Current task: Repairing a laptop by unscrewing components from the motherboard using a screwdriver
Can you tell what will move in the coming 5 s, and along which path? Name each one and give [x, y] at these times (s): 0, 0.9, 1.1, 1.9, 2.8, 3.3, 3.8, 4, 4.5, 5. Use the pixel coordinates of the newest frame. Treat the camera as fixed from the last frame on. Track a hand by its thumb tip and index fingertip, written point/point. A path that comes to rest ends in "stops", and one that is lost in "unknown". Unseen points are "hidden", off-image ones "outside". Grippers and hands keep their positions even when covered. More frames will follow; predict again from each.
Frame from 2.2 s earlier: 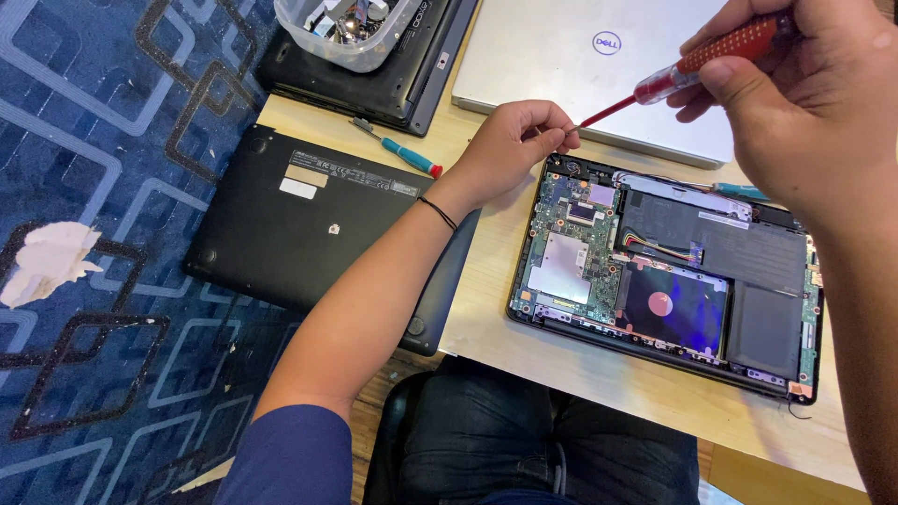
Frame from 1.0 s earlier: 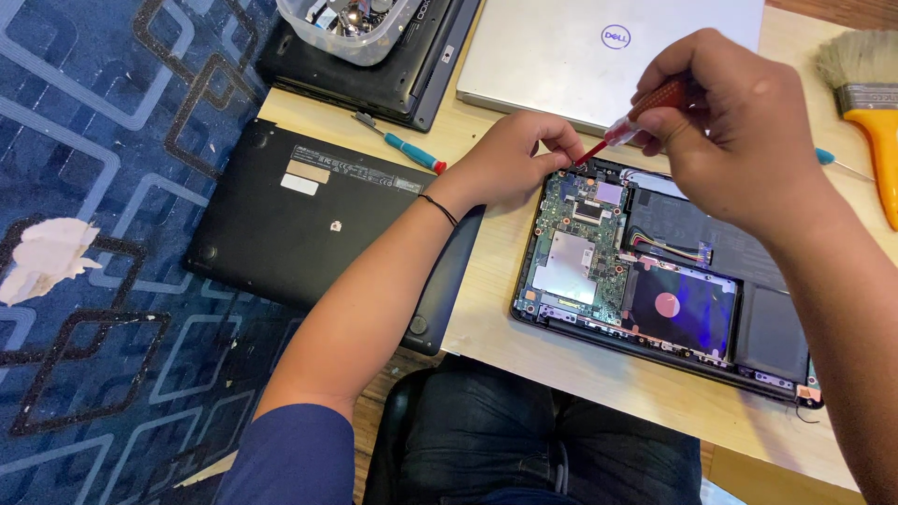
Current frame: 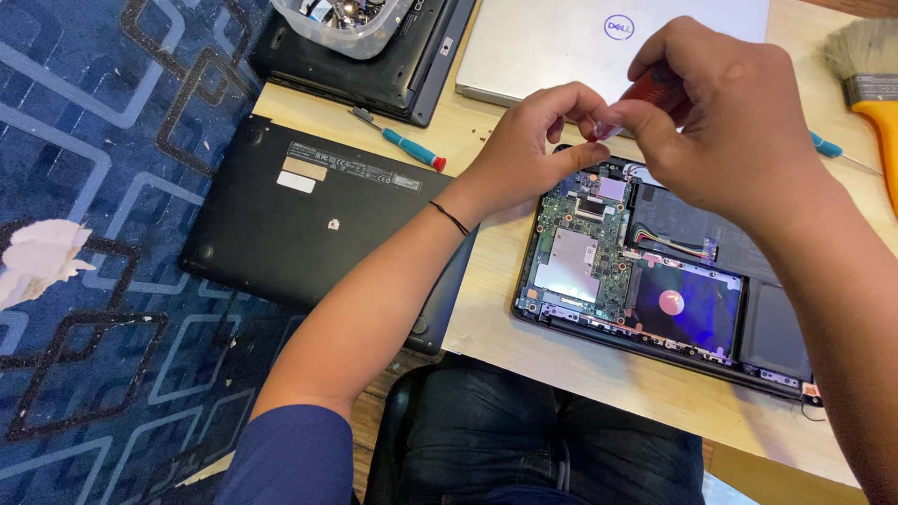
red-handled screwdriver: [643, 102] [607, 107] [606, 107] [600, 109] [599, 113] [599, 116] [591, 117] [603, 117] [615, 119] hidden
left hand: [611, 153]/[604, 130] [601, 130]/[600, 98] [612, 143]/[609, 113] [610, 141]/[600, 119] [608, 137]/[614, 113] [604, 129]/[599, 102] [594, 122]/[595, 86] [618, 151]/[602, 110] [628, 141]/[612, 113] [600, 134]/[593, 80]
right hand: [614, 111]/[641, 85] [632, 110]/[648, 89] [603, 96]/[668, 88] [617, 114]/[639, 98] [596, 120]/[613, 89] [632, 136]/[605, 102] [630, 134]/[592, 94] [602, 114]/[638, 100] [642, 118]/[637, 102] [615, 127]/[599, 96]

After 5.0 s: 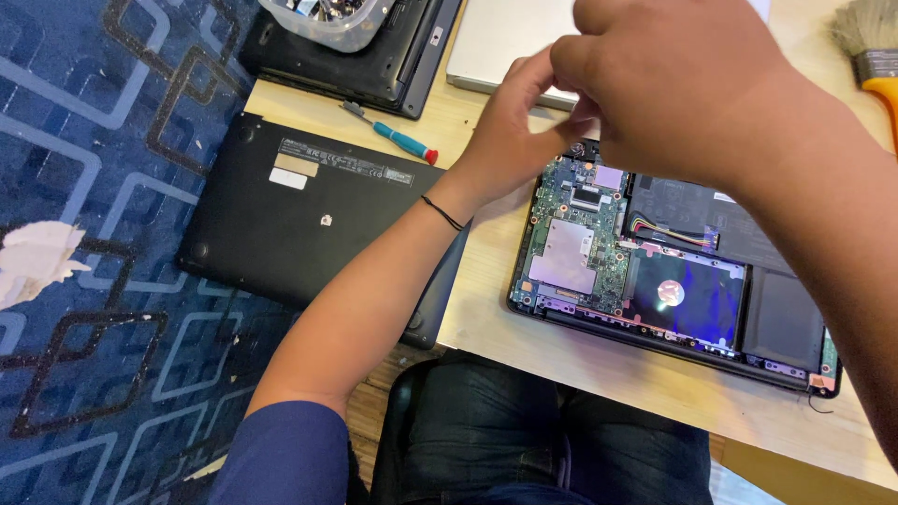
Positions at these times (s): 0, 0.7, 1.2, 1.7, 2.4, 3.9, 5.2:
left hand: [595, 120]/[586, 63] [589, 136]/[591, 94] [594, 130]/[588, 98] [598, 128]/[592, 88] [595, 113]/[603, 95] [593, 123]/[604, 97] [599, 130]/[611, 103]
right hand: [609, 112]/[592, 80] [598, 114]/[599, 103] [604, 105]/[604, 86] [606, 107]/[599, 79] [625, 108]/[609, 80] [629, 81]/[651, 75] [611, 64]/[653, 85]

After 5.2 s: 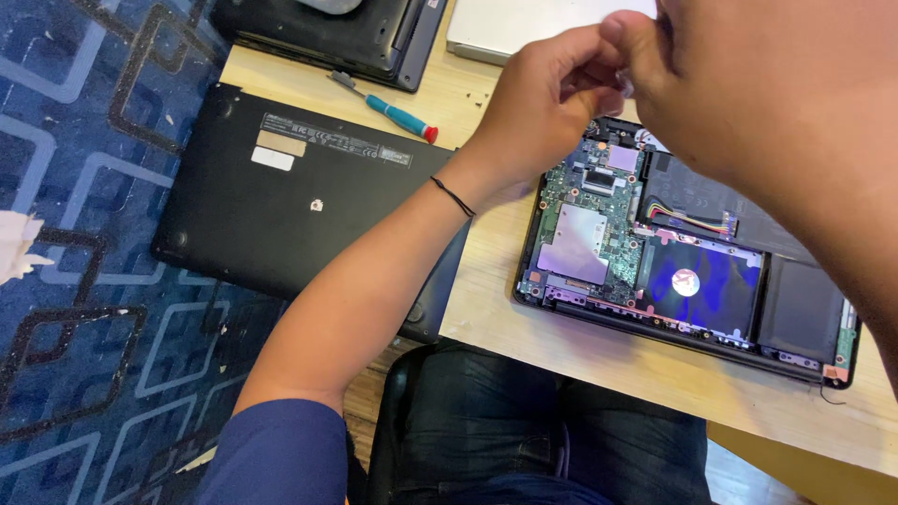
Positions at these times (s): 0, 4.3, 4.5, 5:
red-handled screwdriver: [626, 73] [642, 73] [638, 77] [781, 125]
left hand: [618, 106]/[636, 75] [633, 103]/[636, 75] [629, 104]/[615, 83] [574, 124]/[579, 118]
right hand: [636, 29]/[682, 54] [687, 72]/[644, 67] [670, 106]/[636, 75] [780, 144]/[816, 126]

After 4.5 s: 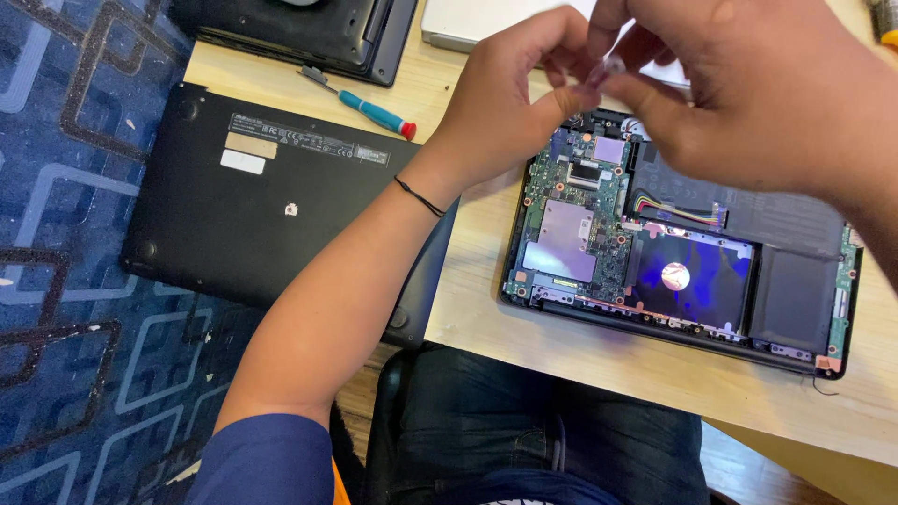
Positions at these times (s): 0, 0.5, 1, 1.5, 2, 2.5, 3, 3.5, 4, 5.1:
red-handled screwdriver: [620, 59] [771, 108] [818, 135] [827, 131] [810, 141] [814, 143] [800, 116] hidden hidden hidden
clear plastic container of small parts: hidden outside outside outside outside outside outside [848, 43] outside [806, 95]
left hand: [611, 88]/[595, 66] [557, 110]/[562, 104] [547, 126]/[549, 116] [514, 78]/[506, 88] [381, 1]/outside [300, 7]/[287, 9] [368, 176]/[388, 194] [565, 138]/[580, 164] [686, 111]/[671, 101] [691, 171]/[705, 177]
right hand: [654, 90]/[619, 57] [770, 128]/[807, 107] [864, 143]/[866, 136] [867, 131]/[891, 120] [856, 139]/[871, 124] [863, 137]/[872, 132] [823, 126]/[831, 105] [889, 97]/[861, 59] [802, 184]/outside [762, 196]/[874, 64]

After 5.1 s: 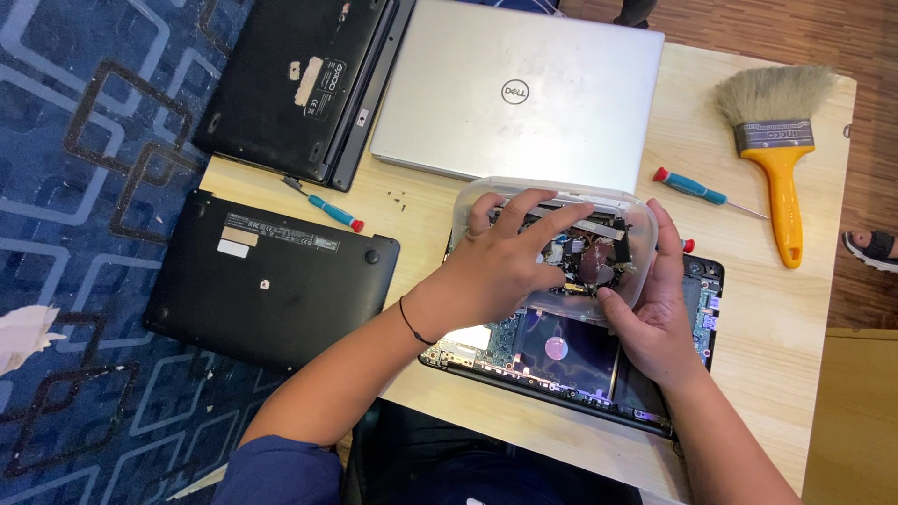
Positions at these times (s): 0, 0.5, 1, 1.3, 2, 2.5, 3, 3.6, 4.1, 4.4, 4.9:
red-handled screwdriver: hidden hidden hidden hidden hidden hidden hidden [614, 216] [739, 227] [665, 279] [647, 284]
clear plastic container of small parts: [554, 250] [555, 252] [555, 252] [554, 251] [554, 250] [572, 233] [555, 186] [268, 84] [268, 92] stops
left hand: [545, 273]/[548, 281] [539, 281]/[550, 286] [538, 286]/[548, 282] [539, 288]/[549, 286] [541, 293]/[546, 289] [528, 291]/[541, 285] [502, 244]/[499, 255] [296, 144]/[291, 150] [456, 215]/[453, 217] [507, 262]/[508, 260] [507, 262]/[509, 260]
right hand: [597, 294]/[657, 206] [596, 295]/[655, 205] [595, 295]/[653, 201] [592, 296]/[652, 203] [594, 295]/[652, 203] [631, 263]/[672, 195] [646, 271]/[676, 196] [643, 238]/[638, 212] [776, 248]/[764, 233] [703, 304]/[708, 265] [684, 305]/[693, 270]

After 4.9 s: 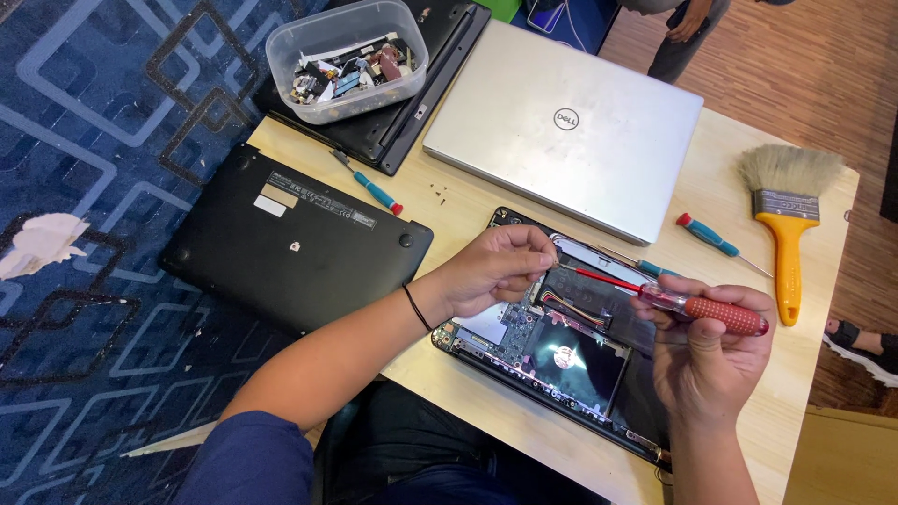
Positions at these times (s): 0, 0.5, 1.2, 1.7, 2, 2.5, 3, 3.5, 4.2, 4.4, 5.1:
red-handled screwdriver: [676, 302] [673, 303] [670, 296] [583, 240] [570, 230] [561, 217] [540, 193] [526, 186] [517, 194] hidden hidden
left hand: [547, 261]/[548, 260] [548, 264]/[548, 263] [522, 233]/[531, 232] [486, 207]/[497, 212] [483, 203]/[497, 208] [486, 199]/[501, 204] [515, 215]/[514, 196] [512, 204]/[522, 183] [515, 208]/[518, 194] [513, 212]/[509, 185] [502, 205]/[500, 172]
right hand: [713, 323]/[718, 296] [710, 325]/[717, 297] [697, 310]/[710, 288] [591, 245]/[608, 232] [571, 235]/[591, 224] [561, 217]/[578, 203] [522, 198]/[545, 175] [533, 202]/[508, 167] [517, 209]/[508, 177] [526, 210]/[518, 186] [543, 200]/[496, 179]

